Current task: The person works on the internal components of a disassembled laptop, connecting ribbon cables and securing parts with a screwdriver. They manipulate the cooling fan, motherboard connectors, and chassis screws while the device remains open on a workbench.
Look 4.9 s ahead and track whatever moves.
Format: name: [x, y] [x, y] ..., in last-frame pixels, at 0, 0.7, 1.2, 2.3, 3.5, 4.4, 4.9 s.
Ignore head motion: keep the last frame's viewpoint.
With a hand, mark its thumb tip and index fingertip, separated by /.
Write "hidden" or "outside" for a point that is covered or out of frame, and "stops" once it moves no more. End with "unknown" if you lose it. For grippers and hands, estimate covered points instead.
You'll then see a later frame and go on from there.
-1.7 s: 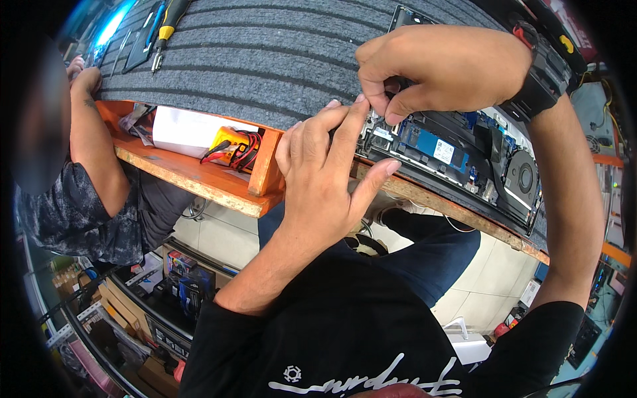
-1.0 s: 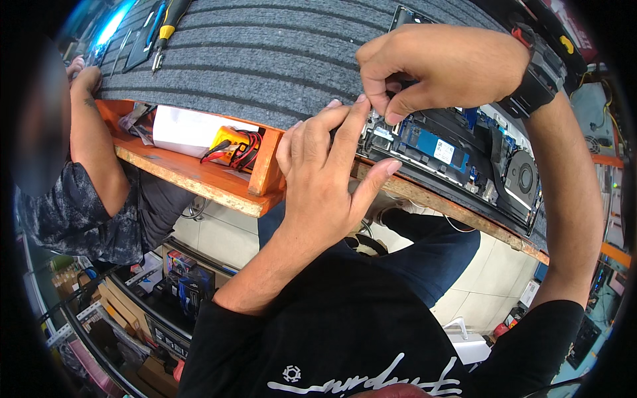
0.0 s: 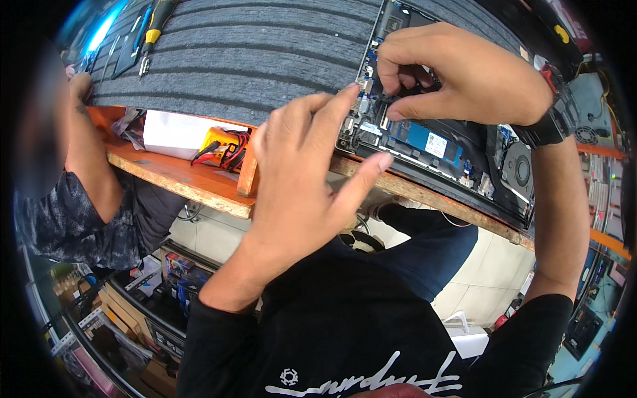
left hand: [375, 160]/[353, 92] [365, 114]/[354, 94] [360, 107]/[338, 94] [364, 107]/[338, 98] [361, 106]/[339, 97] [364, 105]/[347, 92] [350, 144]/[345, 115]
right hand: [396, 109]/[407, 88] [396, 93]/[402, 85] [391, 94]/[400, 85] [391, 97]/[400, 88] [393, 97]/[400, 88] [394, 99]/[402, 89] [476, 95]/[478, 80]

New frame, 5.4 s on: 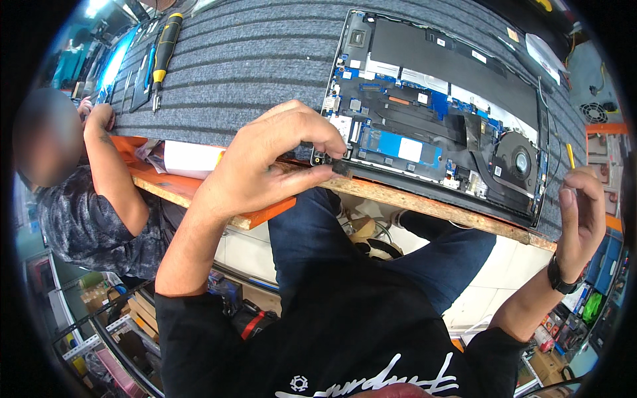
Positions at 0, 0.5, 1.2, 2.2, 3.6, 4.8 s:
black ribbon cable with connector: [345, 149] [347, 130] [345, 125] [351, 136] [346, 135] [335, 127]
left hand: [331, 178]/[334, 145] [322, 174]/[332, 128] [314, 86]/[320, 77] [327, 155]/[321, 139] [324, 154]/[320, 139] [322, 168]/[321, 142]
right hand: [565, 192]/[567, 179] [565, 204]/[566, 193] [549, 179]/[547, 164] [553, 183]/[553, 168] [523, 198]/[563, 163] [497, 216]/[563, 152]

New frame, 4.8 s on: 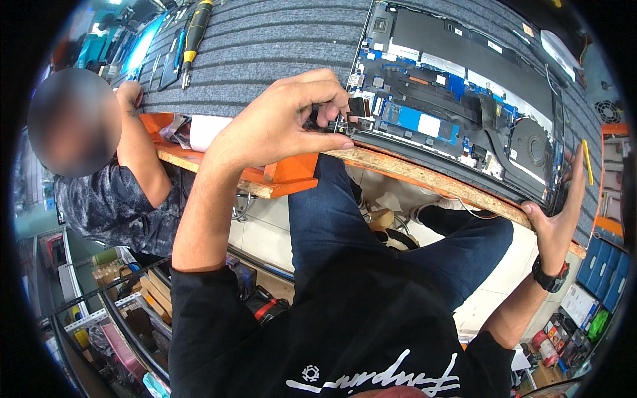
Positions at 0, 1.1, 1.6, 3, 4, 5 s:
open laptop with exposed internals: [458, 95] [458, 95] [458, 95] [480, 106] [451, 90] [468, 89]
black ribbon cable with connector: [358, 107] [364, 110] [363, 115] [382, 105] [382, 105] hidden
left hand: [345, 144]/[345, 119] [347, 126]/[345, 120] [348, 131]/[344, 122] [341, 41]/[341, 36] [353, 22]/[345, 17] [362, 3]/[367, 4]
right hand: [514, 208]/[578, 146] [518, 204]/[579, 148] [519, 204]/[580, 147] [544, 185]/[552, 168] [572, 142]/[564, 129] [568, 86]/[557, 93]

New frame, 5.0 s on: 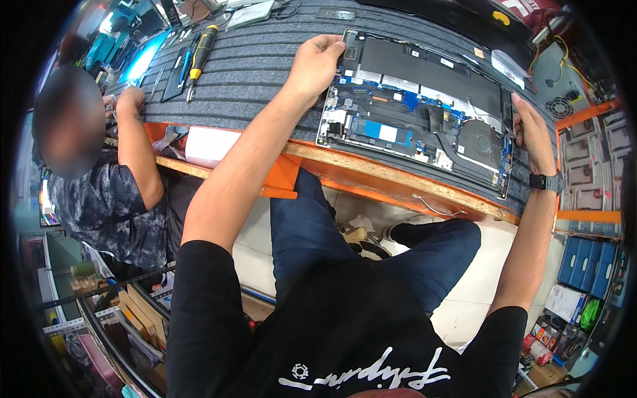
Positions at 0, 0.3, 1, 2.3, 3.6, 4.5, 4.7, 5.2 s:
open laptop with exposed internals: [423, 107] [422, 108] [422, 97] [427, 82] [433, 101] [389, 82] [381, 81] [313, 65]
left hand: [341, 41]/[346, 41] [342, 41]/[347, 40] [342, 35]/[351, 35] [333, 46]/[335, 23] [329, 59]/[334, 41] [219, 89]/[227, 80] [227, 90]/[234, 80] [221, 89]/[227, 80]
right hand: [515, 93]/[507, 102] [502, 76]/[504, 79] [437, 49]/[447, 55] [481, 33]/[494, 32] [556, 105]/[566, 78] [525, 100]/[524, 91] [507, 86]/[506, 78] [519, 93]/[516, 89]

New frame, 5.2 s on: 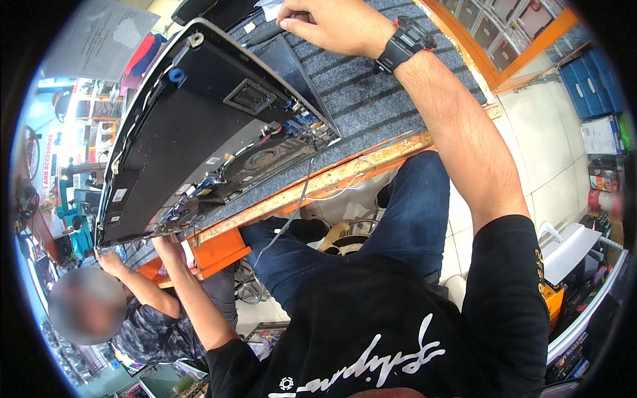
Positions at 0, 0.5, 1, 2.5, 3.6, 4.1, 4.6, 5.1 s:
open laptop with exposed internals: [194, 149] [227, 147] [290, 169] [200, 125] [203, 171] [201, 178] [199, 168] [201, 167]
black-handled screwdriver: hidden hidden [267, 37] [392, 179] [391, 164] [385, 167] [384, 165] [381, 155]
left hand: [155, 224]/[156, 211] [169, 224]/[168, 215] [192, 229]/[196, 214] [189, 220]/[184, 212] [102, 189]/[98, 157] stops
right hand: [286, 21]/[290, 18] [291, 24]/[291, 17] [292, 36]/[286, 23] [386, 187]/[402, 173] [384, 171]/[401, 159] [386, 176]/[395, 158] [387, 173]/[391, 152] [384, 169]/[392, 144]

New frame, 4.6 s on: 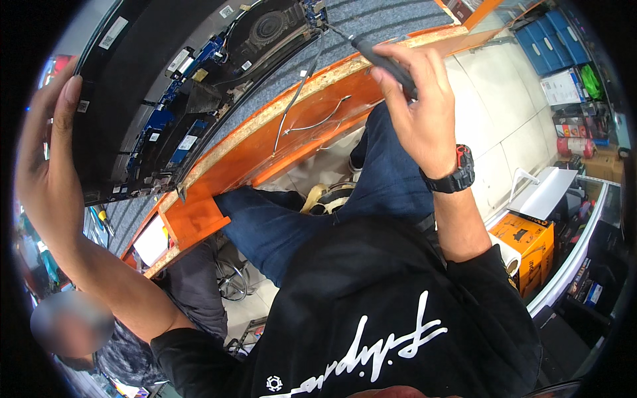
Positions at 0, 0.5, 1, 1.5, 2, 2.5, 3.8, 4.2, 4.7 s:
open laptop with exposed internals: [179, 85] [182, 82] [183, 77] [182, 77] [185, 70] [183, 68] [166, 88] stops
black-handled screwdriver: [377, 60] [372, 56] [373, 54] [373, 53] [371, 55] [372, 55] [414, 116] outside outside
left hand: [70, 104]/[75, 73] [69, 106]/[72, 76] [70, 99]/[75, 71] [69, 102]/[74, 74] [69, 106]/[72, 82] [68, 112]/[69, 86] [137, 260]/[134, 250] [115, 109]/[114, 108] [123, 93]/[124, 93]
right hand: [381, 68]/[383, 46] [377, 68]/[380, 47] [375, 62]/[379, 41] [371, 67]/[375, 42] [370, 66]/[372, 42] [369, 67]/[371, 40] [419, 152]/[418, 90] [434, 5]/outside [436, 10]/outside

